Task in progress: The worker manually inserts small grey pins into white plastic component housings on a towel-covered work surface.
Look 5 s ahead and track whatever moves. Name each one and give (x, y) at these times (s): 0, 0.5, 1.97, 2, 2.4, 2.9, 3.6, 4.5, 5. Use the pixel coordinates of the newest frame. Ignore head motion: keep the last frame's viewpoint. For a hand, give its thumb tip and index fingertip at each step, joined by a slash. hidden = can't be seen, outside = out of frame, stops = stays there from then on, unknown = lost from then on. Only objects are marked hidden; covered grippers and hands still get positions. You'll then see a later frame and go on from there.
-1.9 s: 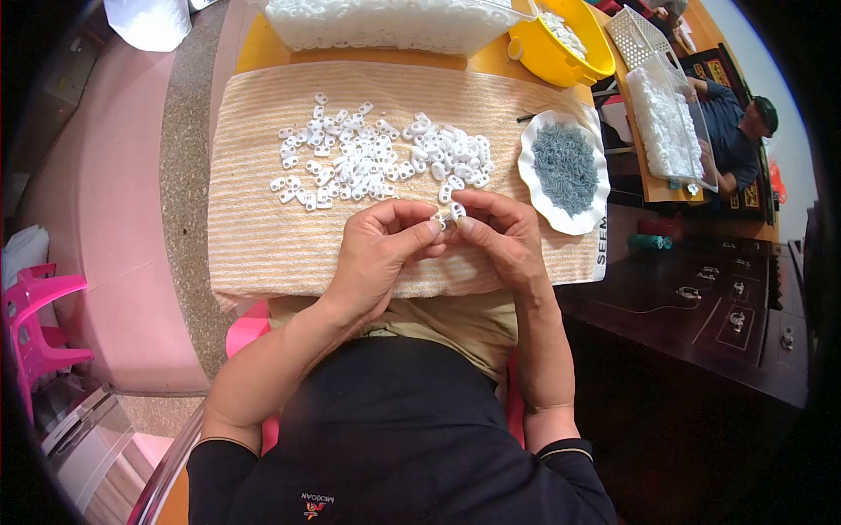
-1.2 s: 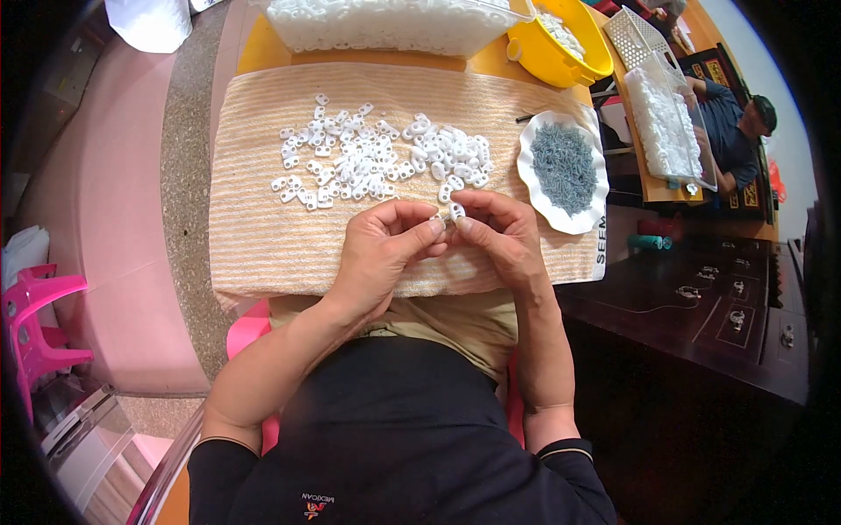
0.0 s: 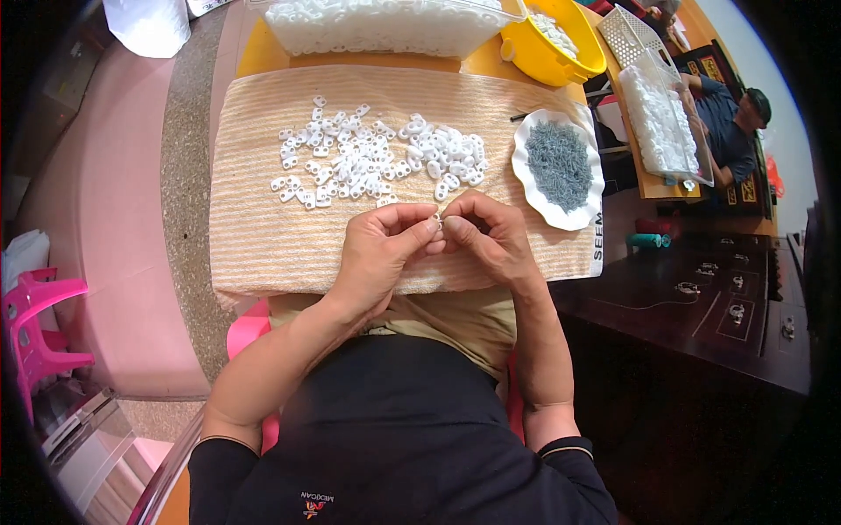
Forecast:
right hand: (449, 222)/(448, 225) (447, 222)/(448, 224) (454, 221)/(445, 212) (454, 221)/(446, 212) (458, 217)/(452, 198) stops

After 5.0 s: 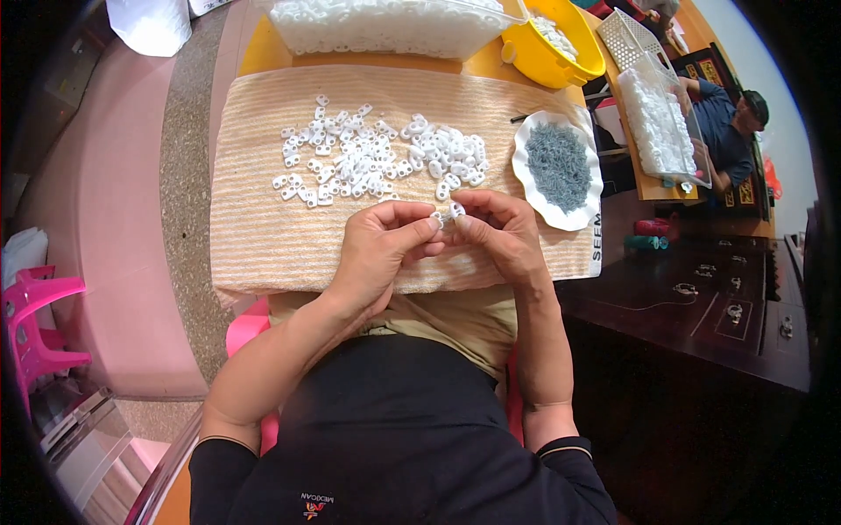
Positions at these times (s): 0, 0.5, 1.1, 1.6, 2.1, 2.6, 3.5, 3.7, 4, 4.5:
right hand: (462, 220)/(452, 198) (464, 212)/(457, 198) (452, 221)/(446, 200) (452, 228)/(444, 203) (456, 235)/(447, 212) (464, 228)/(456, 205) (459, 233)/(450, 210) stops

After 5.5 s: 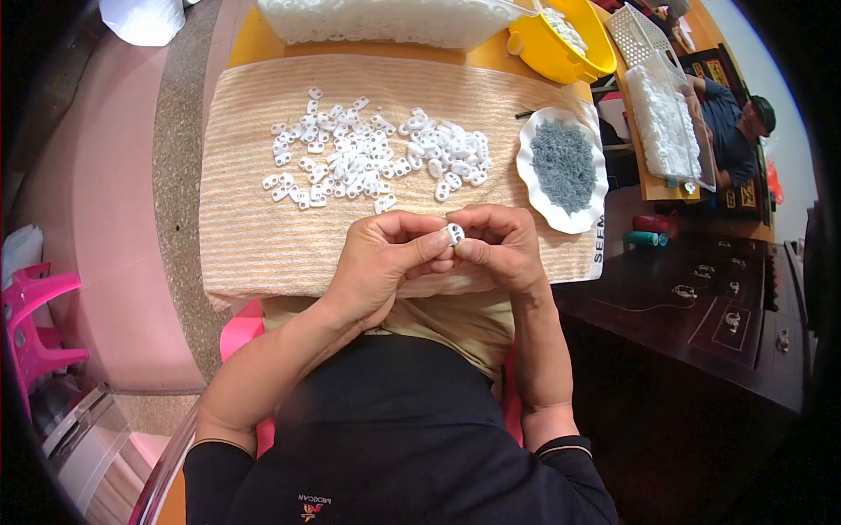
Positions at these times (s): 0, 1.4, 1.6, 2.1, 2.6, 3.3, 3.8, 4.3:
white oval plastic housing: (455, 234) (452, 236) (459, 235) (485, 225) hidden hidden hidden hidden
left hand: (441, 235)/(446, 228) (444, 237)/(442, 237) (445, 236)/(441, 237) (443, 223)/(443, 230) (441, 222)/(442, 228) (447, 229)/(446, 233) (445, 230)/(448, 234) (428, 215)/(428, 218)
right hand: (459, 244)/(448, 219) (455, 256)/(445, 227) (456, 252)/(448, 236) (480, 235)/(476, 220) (590, 121)/(583, 113) (561, 178)/(560, 170) (549, 197)/(548, 190) (464, 204)/(463, 188)

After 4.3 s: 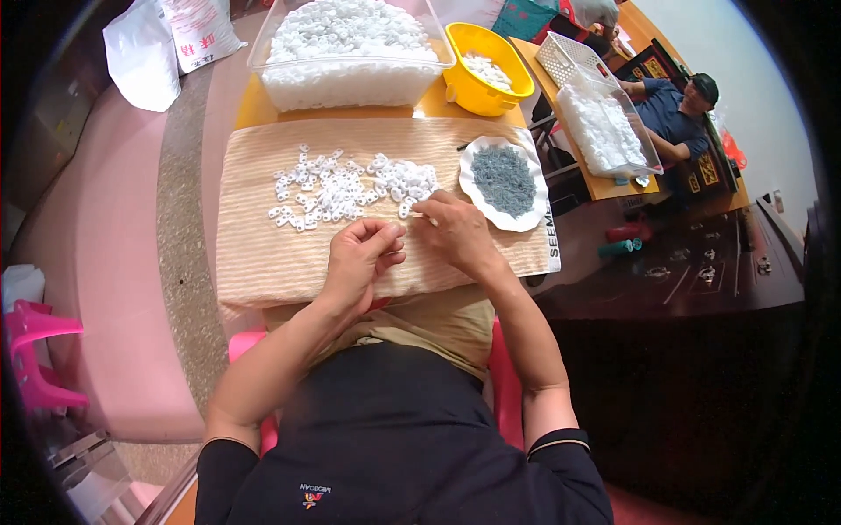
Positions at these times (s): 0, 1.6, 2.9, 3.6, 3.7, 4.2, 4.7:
left hand: (393, 228)/(394, 231) (392, 225)/(392, 222) (403, 233)/(399, 229) (410, 241)/(411, 234) stops
right hand: (423, 221)/(420, 209) (404, 233)/(409, 232) (435, 239)/(435, 233) (458, 236)/(457, 231) (471, 232)/(471, 228) (497, 220)/(500, 212) (482, 223)/(494, 208)

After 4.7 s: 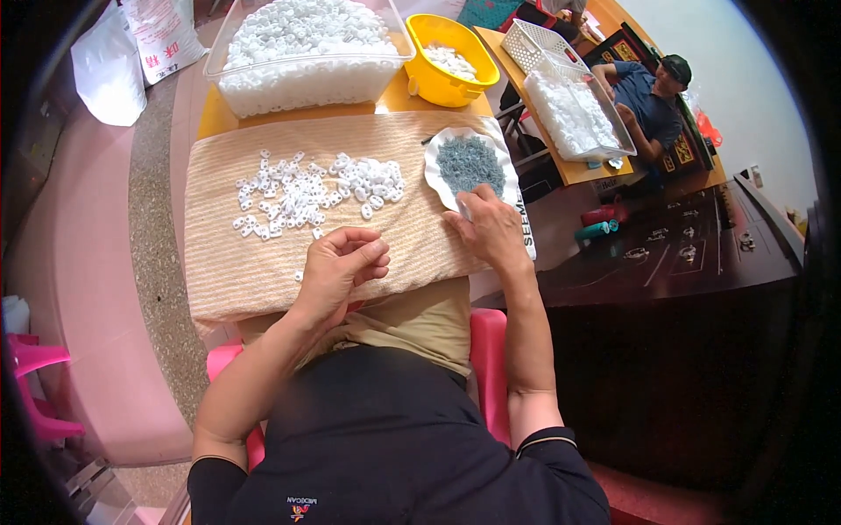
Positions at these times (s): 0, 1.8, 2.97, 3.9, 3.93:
right hand: (452, 216)/(463, 200) (457, 214)/(461, 206) (469, 205)/(472, 201) (402, 257)/(398, 249) (402, 257)/(399, 249)

